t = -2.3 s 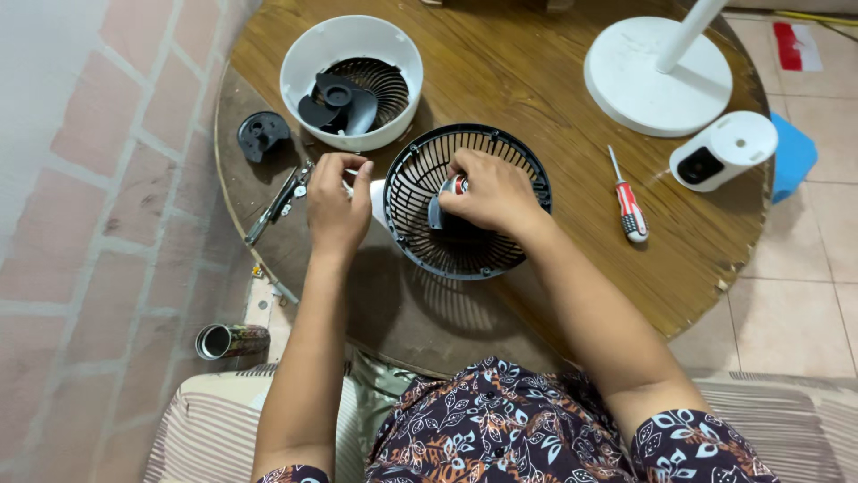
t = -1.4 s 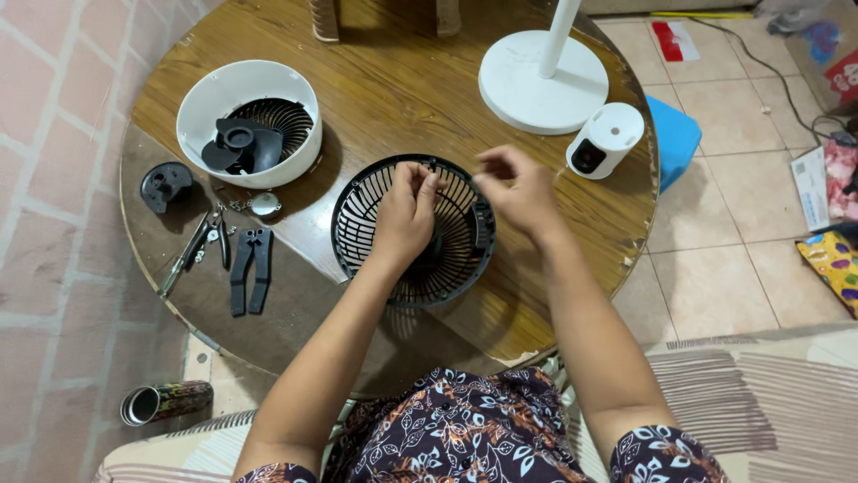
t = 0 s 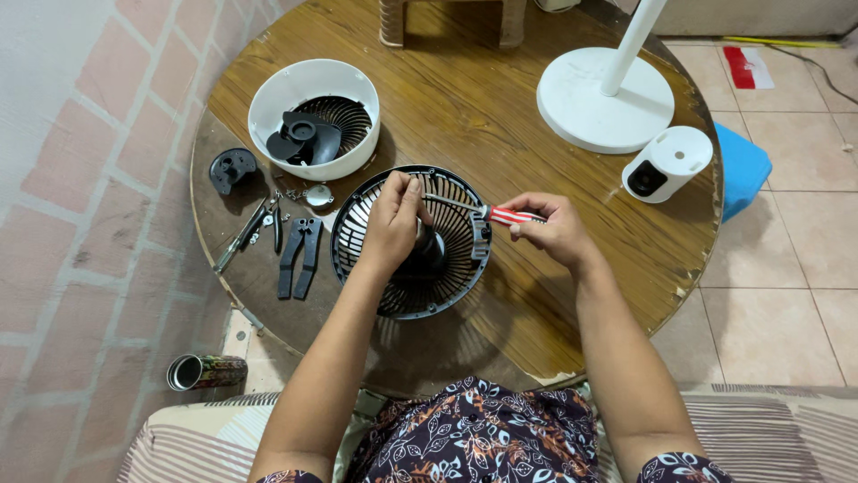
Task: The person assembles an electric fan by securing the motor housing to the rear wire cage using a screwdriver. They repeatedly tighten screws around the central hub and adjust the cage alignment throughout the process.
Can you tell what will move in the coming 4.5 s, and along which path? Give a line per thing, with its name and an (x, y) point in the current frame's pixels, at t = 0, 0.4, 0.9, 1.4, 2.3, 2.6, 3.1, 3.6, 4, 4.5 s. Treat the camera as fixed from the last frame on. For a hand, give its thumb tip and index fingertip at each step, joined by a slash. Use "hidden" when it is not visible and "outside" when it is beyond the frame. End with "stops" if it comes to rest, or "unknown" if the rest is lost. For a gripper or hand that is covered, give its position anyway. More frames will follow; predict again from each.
screwdriver with red and white flag handle: (493, 213) (493, 217) (492, 218) (496, 219) (511, 200) (522, 196) (528, 194) (535, 203) (497, 210) (482, 209)
left hand: (415, 182)/(418, 197) (414, 182)/(420, 205) (417, 183)/(424, 205) (430, 187)/(428, 206) (438, 189)/(447, 196) (422, 196)/(443, 188) (430, 211)/(438, 204) (442, 208)/(436, 216) stops
right hand: (512, 229)/(501, 211) (509, 233)/(499, 216) (508, 233)/(499, 216) (515, 238)/(507, 214) (543, 195)/(538, 186) (557, 190)/(551, 185) (564, 185)/(557, 180) (557, 178)/(571, 161) (488, 203)/(508, 180) (470, 206)/(487, 181)

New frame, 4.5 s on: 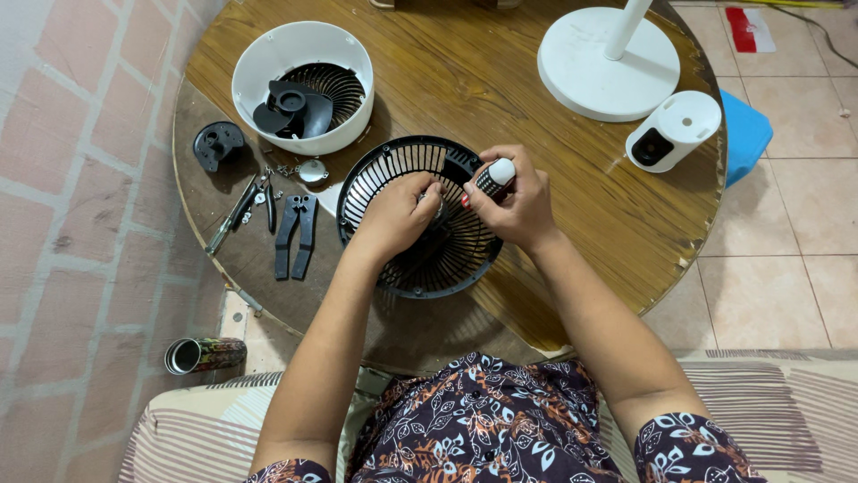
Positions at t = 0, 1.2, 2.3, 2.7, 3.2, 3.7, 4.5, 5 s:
screwdriver with red and white flag handle: (483, 186) (472, 193) stops
left hand: (439, 188)/(433, 196) (465, 217)/(451, 198) stops
right hand: (469, 184)/(487, 157) (480, 182)/(470, 166) (458, 198)/(481, 175) (467, 190)/(465, 158) (472, 191)/(468, 149) (460, 199)/(469, 168) (472, 197)/(463, 147) (460, 201)/(466, 167)

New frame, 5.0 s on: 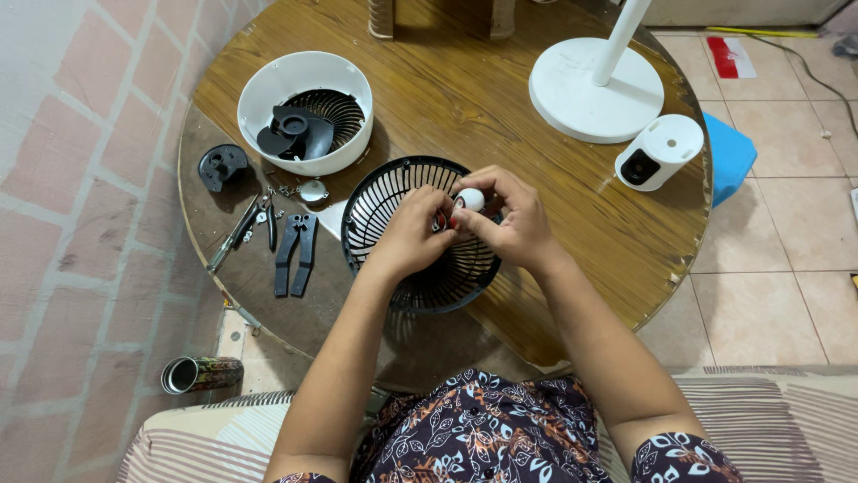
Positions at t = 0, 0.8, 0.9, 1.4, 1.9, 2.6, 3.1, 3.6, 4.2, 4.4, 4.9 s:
right hand: (457, 217)/(462, 185) (465, 218)/(461, 173) (462, 212)/(459, 168) (470, 209)/(467, 164) (450, 222)/(467, 188) (454, 220)/(458, 177) (448, 225)/(472, 185) (449, 225)/(459, 192) (455, 218)/(468, 189) stops

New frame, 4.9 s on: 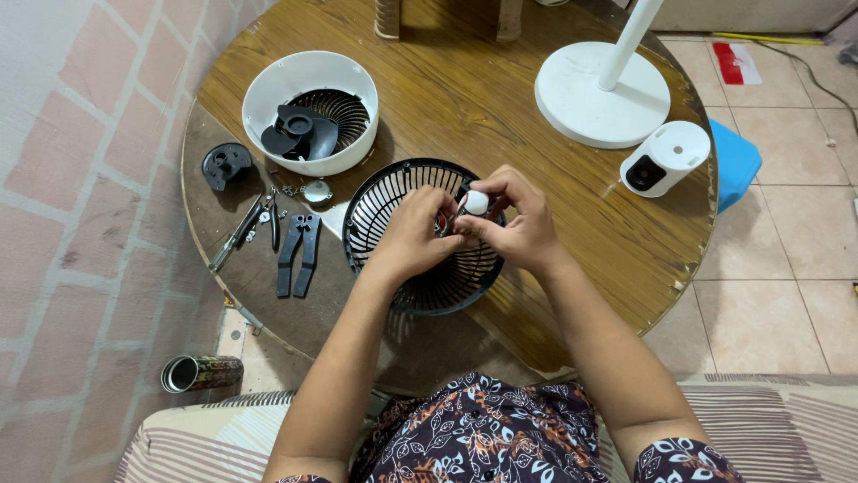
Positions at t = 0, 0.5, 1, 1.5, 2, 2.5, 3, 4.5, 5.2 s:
screwdriver with red and white flag handle: (469, 209) (467, 211) (468, 208) (470, 209) (464, 206) (462, 208) (466, 207) (518, 196) (514, 204)
left hand: (461, 240)/(448, 215) (460, 238)/(451, 219) (463, 234)/(452, 216) (460, 238)/(447, 218) (455, 236)/(448, 211) (455, 236)/(449, 213) (459, 241)/(450, 212) (452, 227)/(442, 207) (451, 202)/(430, 168)
right hand: (461, 223)/(474, 191) (469, 214)/(462, 171) (465, 217)/(465, 181) (456, 224)/(472, 192) (463, 221)/(468, 181) (459, 225)/(460, 180) (456, 222)/(469, 189) (512, 223)/(530, 215) (466, 230)/(468, 181)

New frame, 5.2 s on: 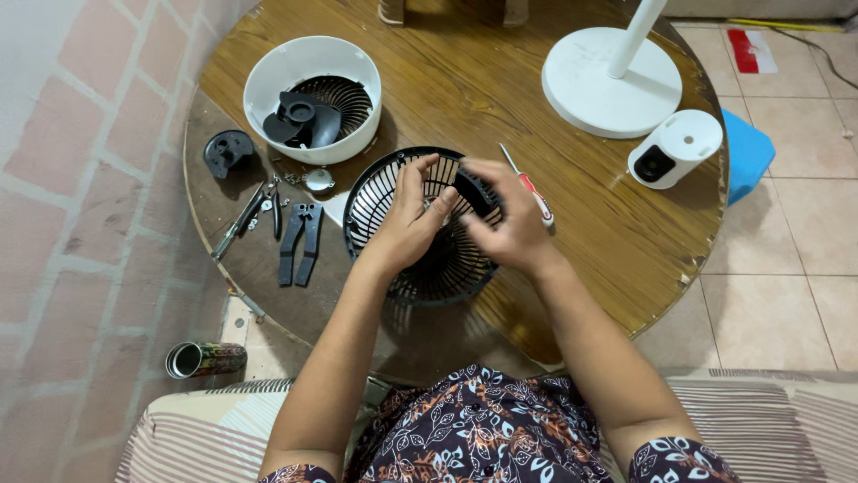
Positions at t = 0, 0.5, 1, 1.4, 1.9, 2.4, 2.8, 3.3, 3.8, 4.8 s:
black fan cage with motor housing: (424, 225) (405, 218) (398, 202) (399, 202) (407, 205) (434, 206) (434, 200) (433, 201) (426, 202) (412, 210)
screwdriver with red and white flag handle: (528, 188) (528, 188) (528, 188) (528, 188) (528, 188) (528, 188) (528, 188) (528, 188) (517, 185) (508, 182)
left hand: (454, 191)/(433, 156) (315, 190)/(318, 182) (273, 217)/(270, 211) (286, 209)/(279, 205) (296, 194)/(291, 191) (360, 162)/(356, 163) (438, 162)/(435, 161) (450, 159)/(445, 157) (441, 159)/(435, 160) (418, 162)/(420, 177)
right hand: (469, 220)/(471, 169) (384, 223)/(392, 197) (375, 203)/(387, 176) (377, 206)/(387, 177) (386, 210)/(395, 180) (421, 204)/(432, 175) (447, 203)/(443, 170) (520, 170)/(518, 167) (514, 212)/(532, 195) (561, 185)/(531, 183)

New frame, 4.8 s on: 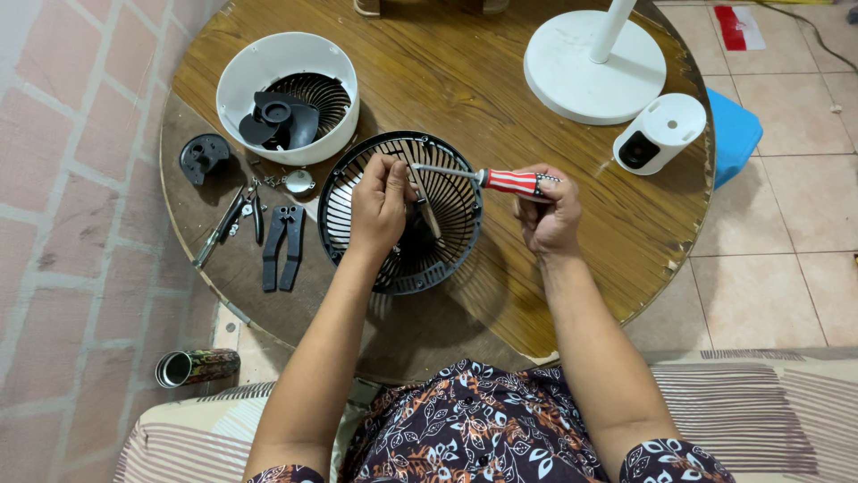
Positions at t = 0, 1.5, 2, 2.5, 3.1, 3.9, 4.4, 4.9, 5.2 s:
screwdriver with red and white flag handle: (496, 178) (511, 175) (517, 181) (471, 199) (461, 197) (464, 200) (463, 200) (466, 203) (459, 198)
left hand: (402, 163)/(406, 178) (429, 178)/(423, 189) (405, 177)/(419, 154) (422, 176)/(431, 163) (428, 178)/(435, 168) (436, 211)/(450, 195) (433, 214)/(445, 199) (435, 204)/(446, 201) (433, 198)/(445, 195)
right hand: (550, 180)/(519, 179) (546, 154)/(526, 165) (545, 158)/(536, 166) (452, 197)/(468, 194) (441, 196)/(461, 193) (463, 203)/(471, 180) (468, 204)/(460, 166) (460, 196)/(482, 180) (459, 193)/(456, 163)

